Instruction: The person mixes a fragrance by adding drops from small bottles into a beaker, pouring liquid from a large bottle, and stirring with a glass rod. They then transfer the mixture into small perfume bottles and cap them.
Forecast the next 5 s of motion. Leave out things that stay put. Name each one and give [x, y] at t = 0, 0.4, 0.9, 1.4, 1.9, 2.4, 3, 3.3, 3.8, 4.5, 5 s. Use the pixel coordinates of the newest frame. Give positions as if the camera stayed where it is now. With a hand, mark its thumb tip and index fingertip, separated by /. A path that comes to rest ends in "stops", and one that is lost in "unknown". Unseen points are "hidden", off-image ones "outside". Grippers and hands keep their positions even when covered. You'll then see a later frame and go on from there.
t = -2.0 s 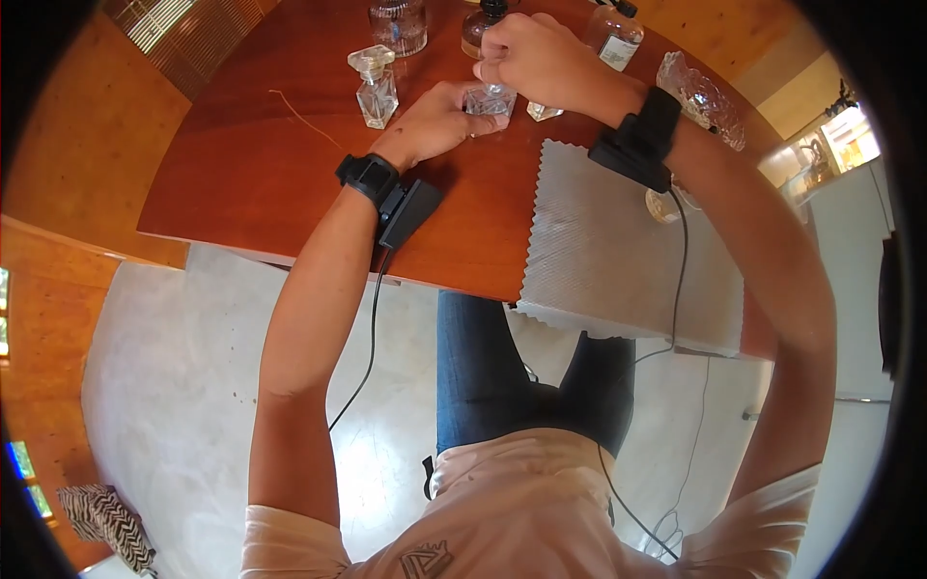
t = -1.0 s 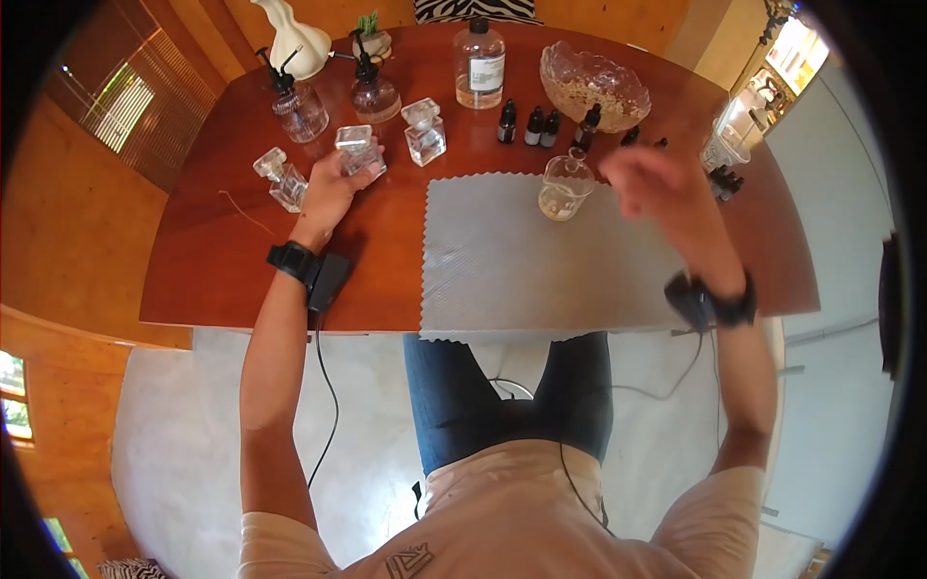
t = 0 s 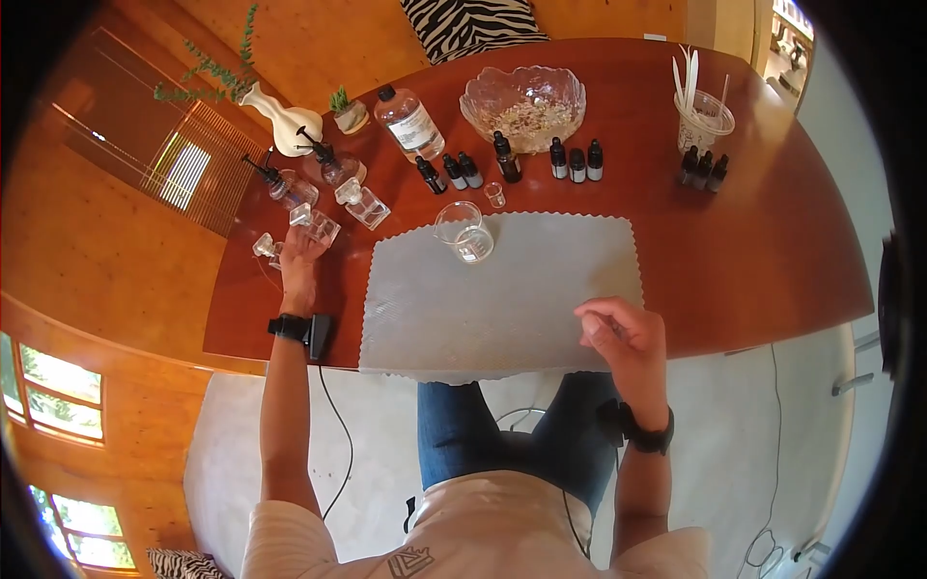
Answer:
small dark oil bottle: [716, 179] [716, 179] [716, 179] [716, 179] [716, 179] [713, 182] [568, 190] [391, 185] [372, 211] [384, 213] [376, 222]
black dropper cap: [723, 164] [723, 164] [723, 164] [723, 164] [723, 164] [721, 166] [588, 156] [396, 165] [362, 197] [379, 193] [372, 199]
left hand: [325, 239]/[309, 216] [322, 264]/[303, 235] [424, 197]/[434, 178] [416, 199]/[428, 187] [420, 203]/[433, 192] [424, 204]/[437, 196] [377, 187]/[389, 169] [398, 201]/[409, 177] [387, 219]/[402, 205] [386, 223]/[401, 225] [372, 233]/[401, 220]
right hand: [586, 318]/[582, 316] [582, 321]/[578, 316] [608, 185]/[607, 155] [600, 163]/[609, 155] [590, 176]/[591, 160] [728, 185]/[722, 163] [573, 176]/[581, 174] [385, 191]/[393, 182] [368, 201]/[356, 194] [385, 206]/[375, 196] [377, 215]/[368, 204]

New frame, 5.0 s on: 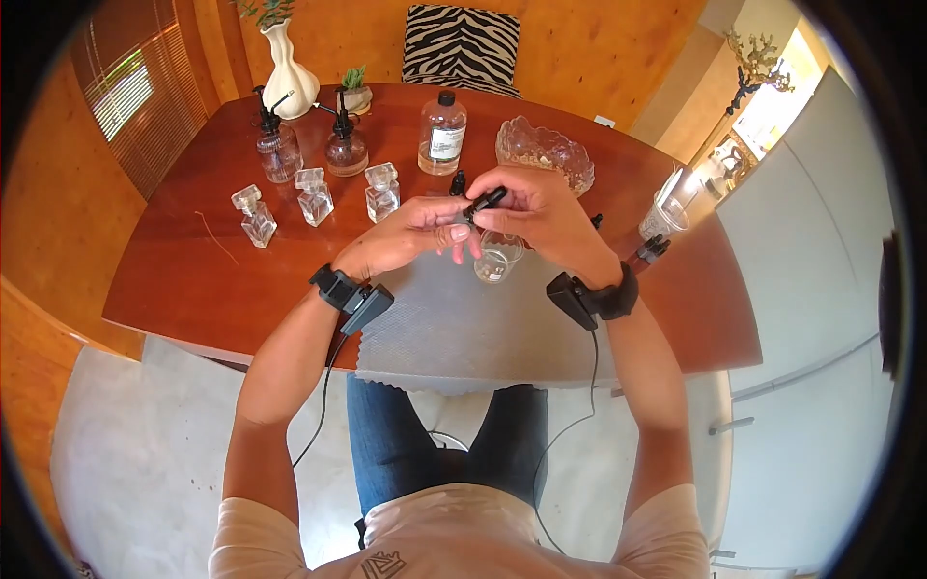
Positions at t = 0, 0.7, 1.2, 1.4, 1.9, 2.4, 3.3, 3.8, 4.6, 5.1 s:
small dark oil bottle: [463, 220] [446, 192] [462, 212] [463, 215] [459, 220] [459, 225] [456, 226] [451, 226] [452, 228] [462, 230]
black dropper cap: [488, 200] [537, 208] [502, 183] [507, 182] [477, 205] [476, 215] [468, 212] [468, 211] [469, 217] [486, 220]
left hand: [473, 230]/[488, 227] [456, 197]/[462, 200] [469, 228]/[480, 215] [470, 232]/[482, 214] [470, 232]/[485, 215] [466, 236]/[488, 230] [468, 240]/[485, 229] [466, 240]/[484, 228] [467, 245]/[485, 233] [471, 240]/[486, 236]
right hand: [485, 216]/[478, 202] [526, 220]/[523, 202] [499, 193]/[495, 175] [499, 198]/[492, 179] [479, 216]/[479, 202] [492, 224]/[479, 207] [466, 212]/[487, 210] [464, 221]/[491, 215] [467, 224]/[471, 213] [479, 233]/[489, 222]

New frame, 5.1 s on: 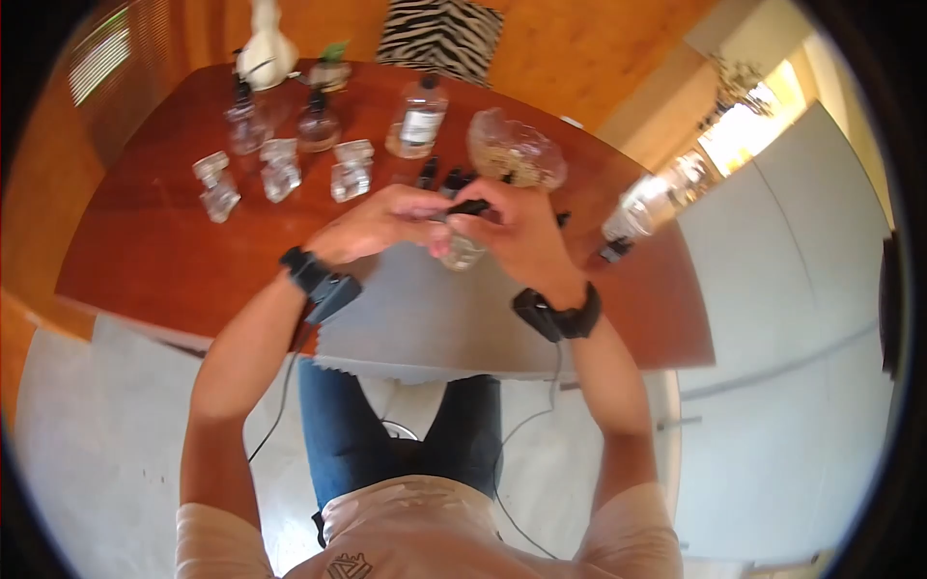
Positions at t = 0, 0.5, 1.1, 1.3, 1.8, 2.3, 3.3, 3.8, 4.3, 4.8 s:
small dark oil bottle: [443, 216] [645, 267] [629, 264] stops
black dropper cap: [471, 207] [658, 261] [640, 256] stops
small dark oil bottle: [614, 255] [614, 255] [614, 255] [620, 256] [599, 232] [432, 186] [434, 201] stops
black dropper cap: [624, 246] [624, 246] [624, 246] [629, 247] [622, 223] [460, 175] [460, 188] [550, 154] [521, 175] [464, 191]
left hand: [449, 226]/[461, 224] [412, 167]/[426, 170] [407, 161]/[420, 164] [406, 161]/[419, 163] [419, 175]/[431, 175] [438, 185]/[448, 195] [435, 196]/[446, 217] [429, 193]/[440, 213] [436, 197]/[446, 213] [436, 201]/[446, 217]
right hand: [458, 219]/[468, 210] [647, 264]/[650, 260] [643, 260]/[648, 242] [629, 259]/[629, 243] [611, 230]/[614, 225] [451, 185]/[456, 180] [455, 203]/[453, 185] [529, 169]/[530, 153] [505, 185]/[503, 175] [455, 208]/[457, 192]

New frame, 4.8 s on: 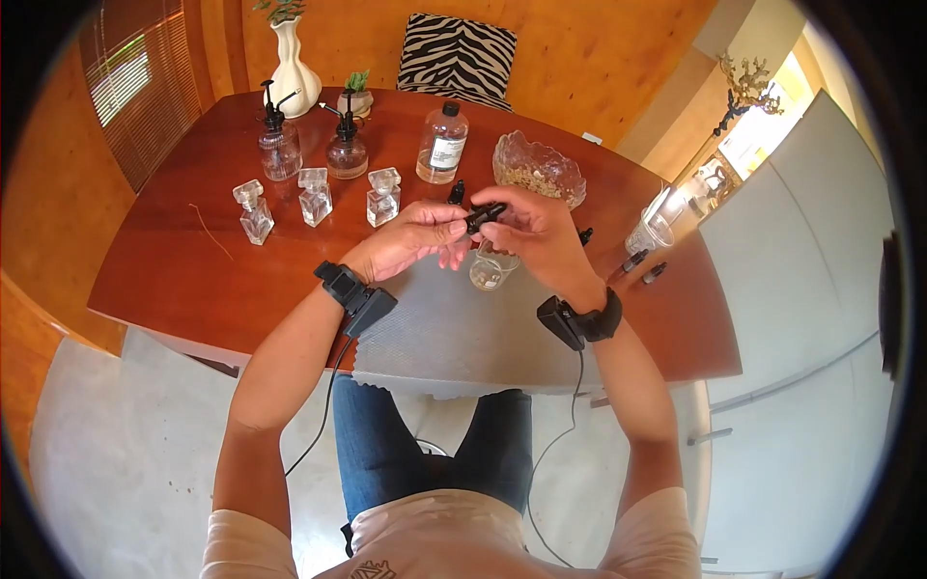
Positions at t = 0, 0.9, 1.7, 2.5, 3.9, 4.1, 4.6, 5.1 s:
small dark oil bottle: [465, 227] [462, 227] [522, 240] [643, 269] stops
black dropper cap: [488, 213] [482, 215] [555, 235] [654, 259] stops
small dark oil bottle: [630, 265] [630, 265] [630, 265] [630, 265] [462, 228] [466, 235] stops
black dropper cap: [640, 256] [640, 256] [640, 256] [640, 256] [489, 204] [490, 214] stops
left hand: [464, 224]/[474, 238] [463, 226]/[477, 237] [454, 199]/[474, 209] [435, 183]/[452, 189] [461, 212]/[473, 230] [463, 215]/[477, 236] [463, 226]/[473, 239] [459, 224]/[468, 237]
right hand: [481, 229]/[482, 214] [475, 220]/[492, 220] [540, 236]/[547, 229] [644, 265]/[648, 259] [482, 216]/[483, 207] [492, 221]/[488, 206] [490, 230]/[489, 217] [482, 232]/[482, 214]

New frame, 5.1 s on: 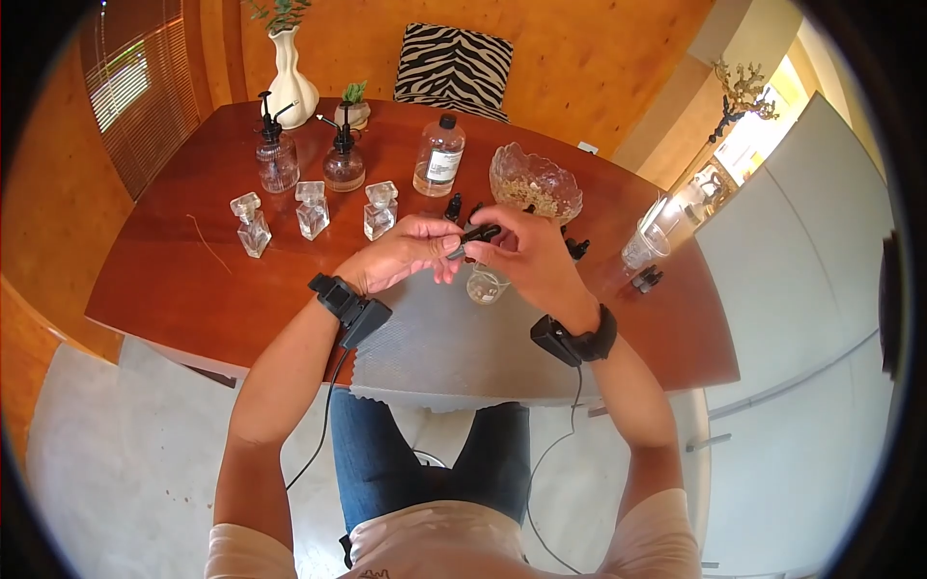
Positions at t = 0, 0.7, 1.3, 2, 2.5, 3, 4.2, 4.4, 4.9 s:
small dark oil bottle: [456, 250] [458, 257] [457, 240] [457, 255] [457, 254] [456, 251] [635, 274] stops
black dropper cap: [482, 233] [490, 238] [554, 217] [482, 239] [482, 241] [481, 239] [647, 262] stops
left hand: [456, 238]/[464, 251] [455, 245]/[470, 255] [451, 233]/[463, 244] [455, 246]/[469, 248] [455, 243]/[466, 248] [454, 243]/[465, 249] [435, 201]/[456, 203] stops
right hand: [479, 247]/[478, 229] [488, 247]/[488, 230] [534, 229]/[533, 220] [476, 252]/[477, 237] [470, 243]/[488, 243] [471, 245]/[486, 242] [640, 266]/[642, 258] [636, 266]/[638, 258] [627, 264]/[626, 256]

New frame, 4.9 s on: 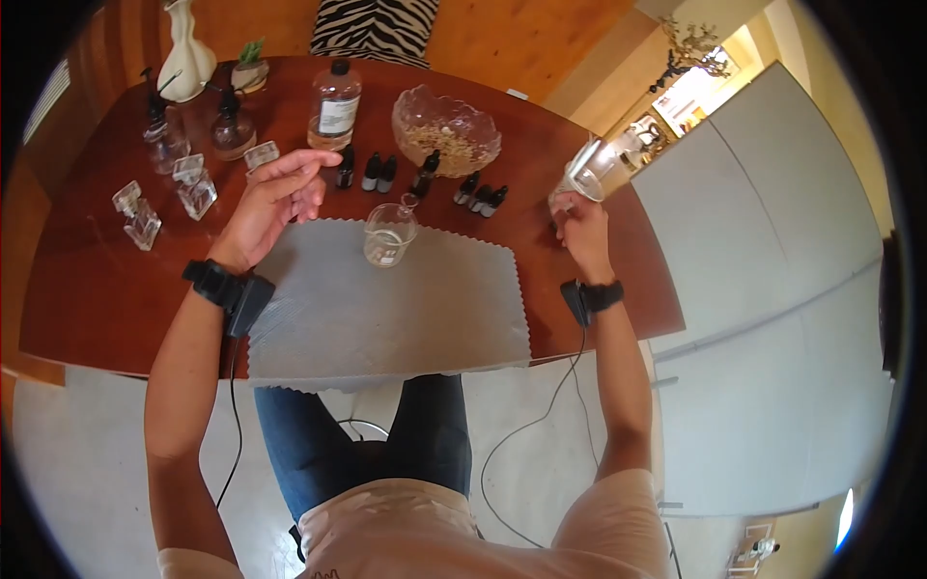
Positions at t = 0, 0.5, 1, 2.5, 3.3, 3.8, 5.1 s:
large clear labeled bottle: [335, 110] [335, 110] [335, 110] [355, 170] [366, 191] [363, 196] [266, 222]
black screw cap: [340, 67] [340, 67] [340, 67] [347, 109] [384, 134] [451, 103] [467, 242]
left hand: [313, 162]/[338, 160] [315, 166]/[333, 169] [326, 195]/[336, 200] [347, 226]/[319, 107] [337, 255]/[356, 136] [338, 256]/[364, 145] [300, 272]/[321, 187]
right hand: [554, 212]/[553, 203] [503, 257]/[500, 255] [495, 242]/[497, 244] [344, 122]/[347, 105] [389, 152]/[375, 133] [435, 118]/[427, 108] [471, 228]/[456, 240]

